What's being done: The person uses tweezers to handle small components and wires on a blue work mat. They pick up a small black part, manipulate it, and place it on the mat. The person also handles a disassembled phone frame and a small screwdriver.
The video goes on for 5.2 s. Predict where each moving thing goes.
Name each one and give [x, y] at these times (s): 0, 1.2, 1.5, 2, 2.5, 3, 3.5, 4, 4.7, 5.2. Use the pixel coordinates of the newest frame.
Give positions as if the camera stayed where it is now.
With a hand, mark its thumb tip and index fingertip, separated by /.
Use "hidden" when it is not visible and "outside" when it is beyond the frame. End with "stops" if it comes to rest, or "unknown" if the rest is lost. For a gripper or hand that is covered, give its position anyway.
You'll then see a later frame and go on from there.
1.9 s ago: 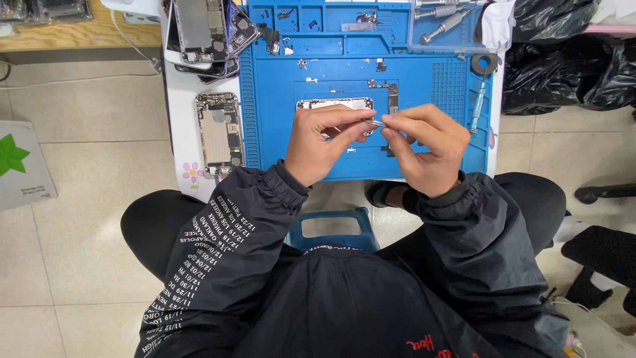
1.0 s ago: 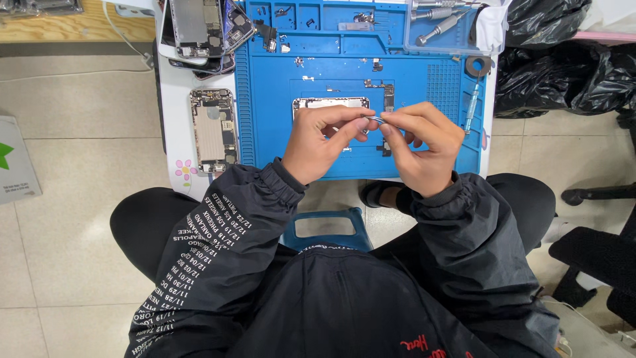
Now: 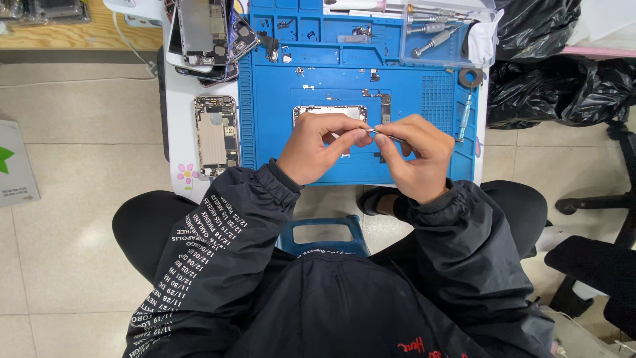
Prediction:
metal tweezers: [394, 138] [395, 139] [395, 138] [392, 136] [397, 141] [399, 139] [395, 141] [393, 143] [397, 140] [415, 141]
small black phone part: [369, 129] [372, 128] [370, 127] [369, 126] [372, 130] [373, 129] [372, 133] [370, 135] [375, 129] [384, 130]
left hand: [363, 131]/[374, 130] [366, 131]/[375, 126] [364, 128]/[371, 118] [371, 137]/[373, 111] [366, 130]/[379, 121] [366, 134]/[375, 125] [370, 138]/[378, 126] [369, 137]/[378, 127] [369, 134]/[377, 121] [374, 135]/[383, 121]
right hand: [378, 132]/[374, 130] [380, 132]/[377, 129] [380, 132]/[376, 128] [382, 130]/[376, 125] [381, 133]/[378, 130] [385, 136]/[386, 130] [385, 137]/[383, 132] [383, 137]/[378, 134] [382, 138]/[381, 134] [400, 136]/[396, 131]

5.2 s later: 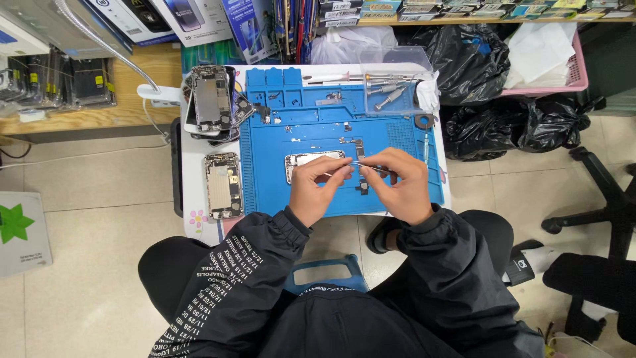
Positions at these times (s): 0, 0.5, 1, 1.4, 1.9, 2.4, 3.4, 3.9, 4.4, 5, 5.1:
metal tweezers: [376, 169] [368, 175] [365, 160] [376, 126] [363, 135] [361, 151] stops
small black phone part: [353, 164] hidden hidden hidden hidden [329, 134] [335, 138] [339, 139] [341, 139] [339, 134] [338, 134]
left hand: [346, 169]/[351, 157] [335, 180]/[339, 173] [312, 173]/[312, 163] [338, 137]/[337, 125] [323, 133]/[324, 125] [322, 136]/[327, 128] [331, 141]/[332, 133] [337, 143]/[337, 135] [335, 143]/[338, 136] [335, 138]/[338, 131] [333, 137]/[338, 129]
right hand: [365, 167]/[360, 163] [358, 174]/[354, 169] [353, 160]/[351, 157] [364, 125]/[367, 117] [360, 127]/[348, 119] [346, 144]/[339, 129] [346, 144]/[340, 134] stops

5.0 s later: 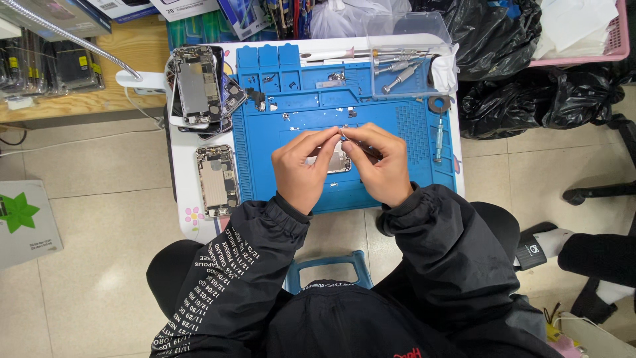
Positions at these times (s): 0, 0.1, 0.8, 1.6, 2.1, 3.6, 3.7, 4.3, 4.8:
small black phone part: [340, 131] [338, 131] [341, 138] hidden hidden [340, 144] stops
left hand: [335, 136]/[338, 128] [333, 135]/[338, 125] [335, 139]/[338, 132] [326, 150]/[325, 141] [334, 148]/[330, 131] [335, 148]/[335, 140] [334, 148]/[334, 140] [332, 150]/[337, 145] [331, 150]/[335, 145]
right hand: [345, 140]/[338, 132] [345, 141]/[337, 131] [343, 148]/[335, 136] [355, 147]/[349, 131] [344, 154]/[335, 142] [341, 152]/[336, 142] [341, 153]/[337, 143] [342, 154]/[339, 142] [340, 153]/[334, 144]

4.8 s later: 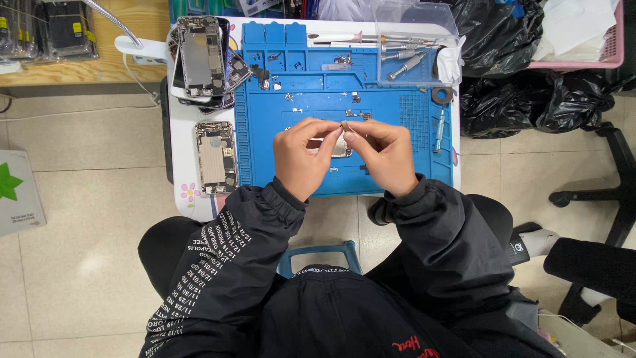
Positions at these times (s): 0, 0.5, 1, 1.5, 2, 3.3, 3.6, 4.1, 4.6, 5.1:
metal tweezers: [364, 137] [360, 145] [362, 143] [366, 139] [385, 126] [367, 131] stops
right hand: [345, 135]/[339, 124] [350, 133]/[338, 128] [351, 135]/[339, 129] [350, 134]/[343, 125] [368, 120]/[362, 102] [356, 125]/[349, 118] [353, 128]/[345, 121] [352, 128]/[346, 122] [353, 128]/[345, 121] [361, 124]/[351, 116]

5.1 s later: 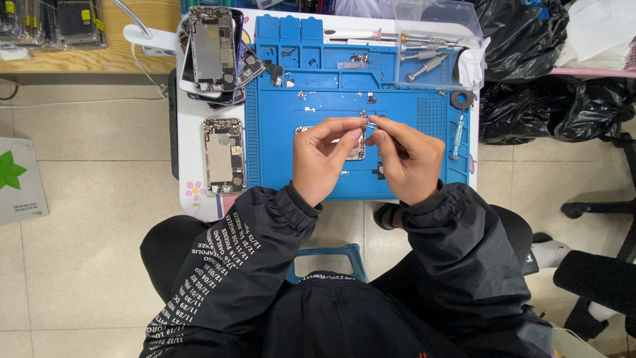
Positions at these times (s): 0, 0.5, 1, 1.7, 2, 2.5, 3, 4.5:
right hand: [380, 129]/[370, 120] [375, 131]/[367, 122] [373, 134]/[366, 126] [370, 135]/[367, 126] [366, 134]/[364, 126] stops

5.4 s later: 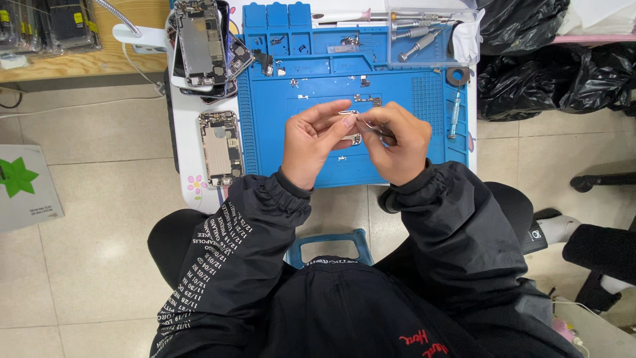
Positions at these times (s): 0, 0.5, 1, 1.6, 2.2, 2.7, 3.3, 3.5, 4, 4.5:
left hand: [354, 122]/[351, 102] [344, 110]/[351, 102] [343, 111]/[345, 98] [348, 116]/[347, 98] [352, 119]/[352, 102] stops
right hand: [362, 119]/[360, 120] [352, 133]/[366, 122] [357, 117]/[355, 113] [359, 119]/[353, 109] [360, 119]/[354, 105] [360, 119]/[353, 108] [366, 118]/[355, 109] [369, 119]/[357, 109] [365, 120]/[356, 110] [362, 119]/[353, 109]

